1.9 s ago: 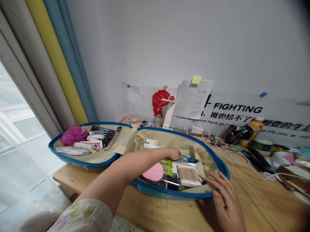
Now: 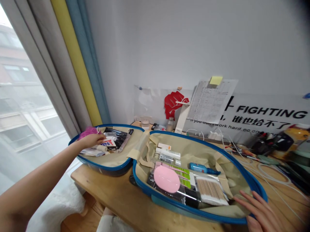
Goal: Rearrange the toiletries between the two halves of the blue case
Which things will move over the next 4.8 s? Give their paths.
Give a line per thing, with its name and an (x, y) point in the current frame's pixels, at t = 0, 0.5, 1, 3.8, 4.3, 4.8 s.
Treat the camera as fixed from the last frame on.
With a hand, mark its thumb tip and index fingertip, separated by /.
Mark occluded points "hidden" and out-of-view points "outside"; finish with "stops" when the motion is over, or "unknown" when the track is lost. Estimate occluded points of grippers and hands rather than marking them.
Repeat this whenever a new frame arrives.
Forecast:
toothpaste tube: (108, 142) (138, 124) (202, 154) (200, 162) stops
left hand: (105, 141)/(104, 142) (134, 123)/(134, 123) (197, 149)/(198, 148) (111, 147)/(109, 148) (106, 154)/(108, 151) (124, 144)/(122, 146)

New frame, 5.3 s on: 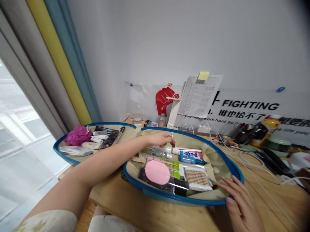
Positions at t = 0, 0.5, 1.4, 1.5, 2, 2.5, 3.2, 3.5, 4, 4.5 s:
small clear vial: (172, 138) (174, 143) (176, 157) (176, 157) (171, 146) (177, 148) (177, 159) (177, 159) (177, 159) hidden
left hand: (174, 139)/(174, 144) (174, 149)/(175, 146) (169, 156)/(175, 158) (170, 156)/(175, 158) (173, 136)/(176, 143) (178, 148)/(179, 147) (173, 158)/(179, 160) (174, 157)/(179, 158) (174, 156)/(180, 158) (174, 157)/(181, 160)

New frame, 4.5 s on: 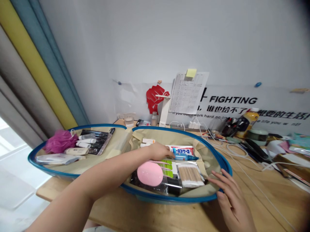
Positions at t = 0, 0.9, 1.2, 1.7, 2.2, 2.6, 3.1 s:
small clear vial: hidden hidden hidden (168, 154) (169, 147) (169, 146) hidden
left hand: (167, 156)/(174, 157) (164, 156)/(170, 159) (163, 156)/(170, 158) (167, 150)/(172, 151) (174, 142)/(172, 142) (174, 150)/(174, 147) (169, 158)/(174, 159)

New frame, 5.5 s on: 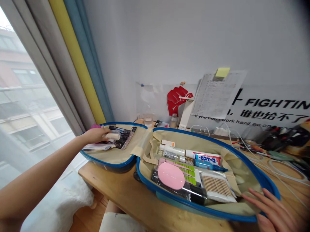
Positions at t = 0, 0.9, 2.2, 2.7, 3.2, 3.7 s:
cream-colored tube: (112, 137) (173, 157) stops
white tube: (114, 132) (114, 132) hidden hidden (106, 128) (156, 137)
left hand: (109, 139)/(111, 136) (166, 157)/(171, 155) (108, 136)/(112, 135) (111, 134)/(110, 135) (107, 133)/(108, 134) (148, 132)/(149, 133)

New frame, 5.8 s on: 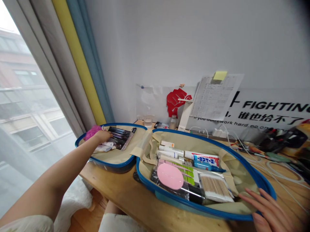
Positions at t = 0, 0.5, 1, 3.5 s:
small white tube: (108, 144) (108, 144) (109, 146) (176, 153)
left hand: (108, 140)/(112, 139) (108, 139)/(111, 139) (109, 134)/(110, 131) (116, 134)/(117, 132)

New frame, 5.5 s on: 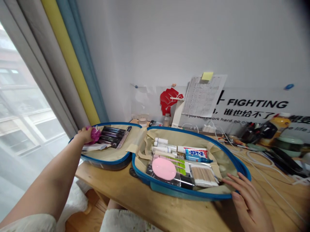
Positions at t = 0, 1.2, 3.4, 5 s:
purple bath pouf: (93, 134) (210, 147) (208, 152) (208, 152)
flat white packet: (95, 147) (95, 147) (126, 133) (183, 154)
left hand: (97, 139)/(93, 129) (204, 153)/(206, 139) (116, 135)/(126, 128) (171, 143)/(183, 142)

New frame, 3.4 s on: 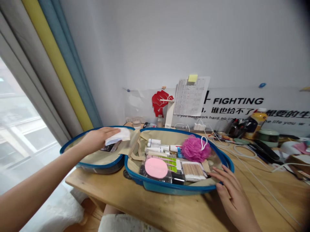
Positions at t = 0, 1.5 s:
flat white packet: (118, 136) (173, 152)
left hand: (109, 139)/(119, 131) (163, 143)/(174, 141)

